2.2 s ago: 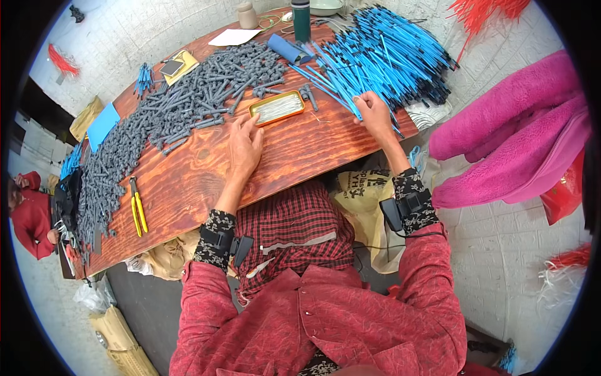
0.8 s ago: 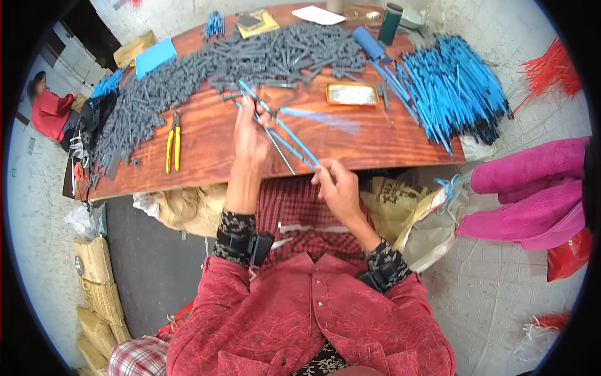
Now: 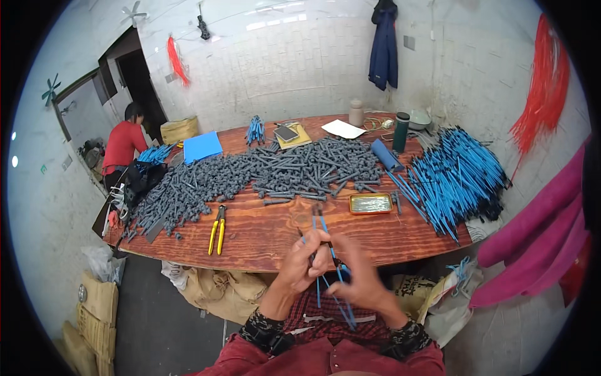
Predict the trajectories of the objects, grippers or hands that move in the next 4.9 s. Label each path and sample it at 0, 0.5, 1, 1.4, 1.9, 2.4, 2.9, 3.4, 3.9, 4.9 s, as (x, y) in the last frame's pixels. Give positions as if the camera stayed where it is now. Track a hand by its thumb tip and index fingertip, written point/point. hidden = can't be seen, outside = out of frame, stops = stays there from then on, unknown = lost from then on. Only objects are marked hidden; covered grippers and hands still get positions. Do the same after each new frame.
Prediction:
bundle of blue umbrella ribs: (332, 265) (319, 267) (315, 258) (317, 263) (317, 265) (322, 254) (317, 260) (317, 259) (316, 256) (298, 260)
blue folding umbrella rib: hidden (410, 194) (413, 191) (411, 197) (420, 201) (352, 228) (338, 231) (316, 245) (326, 242) (365, 214)
left hand: (311, 234)/(327, 237) (313, 227)/(323, 227) (294, 223)/(305, 219) (297, 226)/(306, 224) (299, 225)/(307, 224) (302, 214)/(310, 210) (291, 220)/(299, 214) (284, 215)/(288, 207) (274, 215)/(288, 210) (274, 222)/(286, 219)
right hand: (330, 270)/(341, 243) (374, 237)/(374, 238) (425, 213)/(425, 217) (424, 220)/(429, 220) (439, 219)/(437, 222) (400, 247)/(400, 248) (376, 262)/(383, 260) (345, 275)/(346, 271) (364, 274)/(357, 276) (372, 258)/(361, 256)

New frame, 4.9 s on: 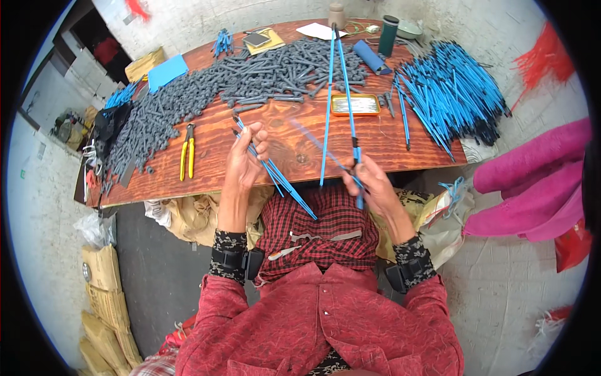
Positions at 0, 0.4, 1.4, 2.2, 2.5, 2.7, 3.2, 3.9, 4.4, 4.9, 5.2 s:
bundle of blue umbrella ribs: (274, 171) (295, 173) (263, 189) (297, 164) (295, 165) (295, 164) (291, 170) (290, 171) (306, 196) (314, 179) (304, 161)
blue folding umbrella rib: (349, 113) (306, 141) (355, 124) (315, 143) (308, 138) (309, 135) (311, 143) (310, 166) hidden hidden hidden
left hand: (243, 130)/(257, 126) (295, 140)/(306, 133) (249, 149)/(260, 148) (270, 114)/(281, 110) (270, 115)/(280, 110) (271, 114)/(281, 109) (272, 116)/(275, 110) (282, 128)/(287, 123) (290, 140)/(302, 135) (295, 142)/(311, 144) (268, 124)/(278, 120)
right hand: (359, 166)/(346, 163) (313, 179)/(304, 178) (402, 158)/(403, 153) (349, 173)/(353, 167) (344, 177)/(345, 175) (340, 175)/(343, 175) (340, 177)/(344, 176) (322, 179)/(337, 146) (310, 184)/(313, 157) (324, 173)/(321, 171) (410, 129)/(415, 127)

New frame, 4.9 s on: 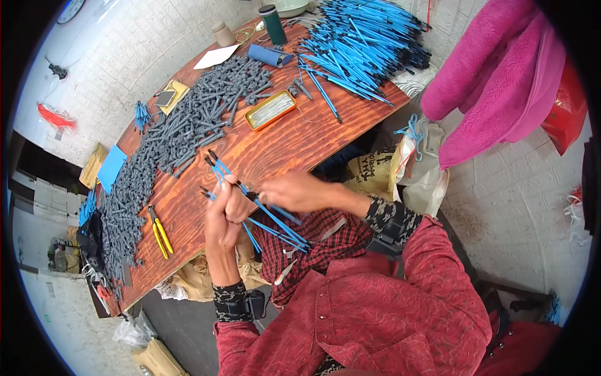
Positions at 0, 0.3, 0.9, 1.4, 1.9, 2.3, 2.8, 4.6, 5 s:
bundle of blue umbrella ribs: (255, 209) (249, 190) (249, 198) (251, 203) (249, 200) (251, 190) (240, 193) (225, 202) (226, 198)
blue folding umbrella rib: hidden hidden (332, 77) (325, 75) (303, 87) (261, 120) (233, 161) hidden hidden
blue folding umbrella rib: (324, 95) (321, 88) (315, 103) (315, 103) (315, 103) (315, 103) (315, 103) (315, 103) (315, 85)
left hand: (221, 187)/(235, 180) (201, 178)/(206, 169) (203, 181)/(206, 165) (196, 186)/(199, 167) (197, 185)/(201, 173) (206, 168)/(208, 157) (194, 169)/(197, 155) (194, 185)/(195, 174) (188, 178)/(188, 167)
right hand: (267, 194)/(267, 192) (333, 101)/(338, 95) (363, 87)/(367, 84) (355, 78)/(359, 82) (333, 98)/(335, 97) (306, 132)/(304, 132) (278, 173)/(279, 169) (252, 217)/(260, 220) (321, 110)/(331, 101)

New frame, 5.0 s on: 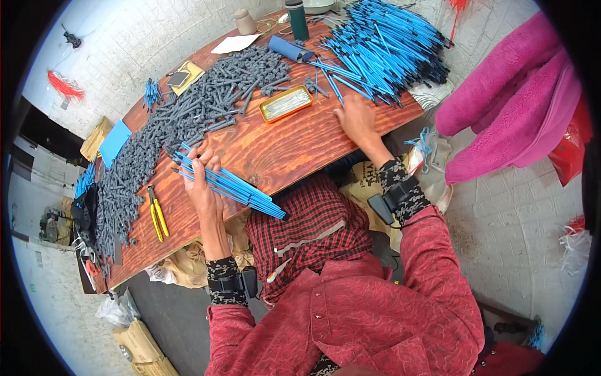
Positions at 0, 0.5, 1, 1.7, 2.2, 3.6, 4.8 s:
bundle of blue umbrella ribs: (230, 186) (230, 185) (231, 182) (234, 181) (233, 184) (236, 191) (246, 189)
blue folding umbrella rib: (332, 85) (347, 79) (319, 75) (243, 147) (238, 155) (242, 168) hidden
left hand: (194, 161)/(195, 151) (194, 162)/(195, 155) (199, 158)/(199, 150) (205, 153)/(201, 147) (200, 149)/(201, 147) (204, 159)/(207, 149) (219, 159)/(220, 152)
right hand: (336, 110)/(347, 102) (362, 88)/(363, 95) (345, 94)/(343, 97) (289, 167)/(296, 165) (287, 169)/(291, 166) (282, 200)/(275, 189) (366, 99)/(372, 92)

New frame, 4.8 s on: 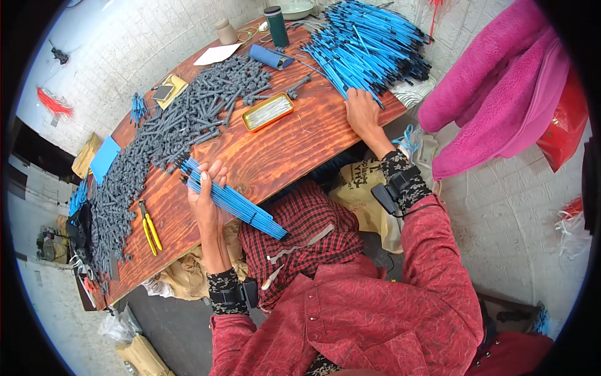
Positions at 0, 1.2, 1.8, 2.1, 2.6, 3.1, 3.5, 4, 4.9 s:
blue folding umbrella rib: hidden (320, 75) (323, 74) (331, 73) (330, 62) (308, 73) (289, 92) (292, 96) (304, 154)
blue folding umbrella rib: hidden hidden hidden hidden hidden (321, 91) (311, 82) (312, 83) (308, 90)
left hand: (204, 173)/(205, 165) (197, 179)/(198, 172) stops
right hand: (347, 102)/(353, 95) (342, 103)/(346, 100) (349, 88)/(344, 83) (348, 76)/(340, 70) (354, 78)/(349, 68) (345, 76)/(338, 71) (331, 87)/(327, 83) (331, 95)/(333, 91) (321, 107)/(316, 109)

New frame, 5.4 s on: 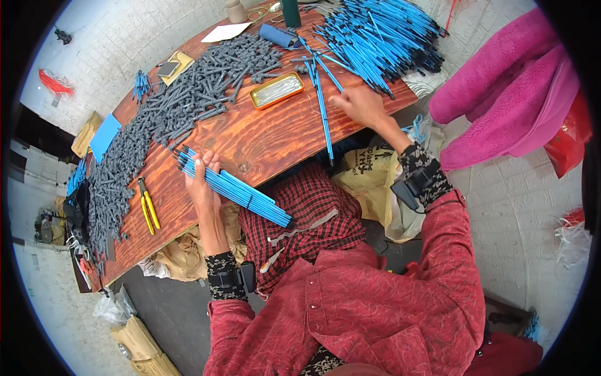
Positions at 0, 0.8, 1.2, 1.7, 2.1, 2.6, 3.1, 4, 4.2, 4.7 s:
blue folding umbrella rib: (323, 113) (310, 123) (255, 163) (248, 170) (250, 166) (259, 164) (252, 166) (254, 170) (254, 170) (245, 174)
left hand: (198, 159)/(199, 154) (207, 153)/(207, 148) (209, 152)/(211, 147) (210, 155)/(206, 151) (210, 151)/(206, 151) (212, 148)/(213, 149) (209, 151)/(212, 151) (209, 158)/(215, 153) stops
right hand: (332, 99)/(343, 100) (328, 196)/(335, 195) (304, 216)/(316, 212) (305, 216)/(315, 212) (302, 198)/(308, 201) (307, 187)/(309, 184) (304, 191)/(304, 189) (302, 207)/(292, 192) (305, 206)/(292, 190) (290, 215)/(282, 200)

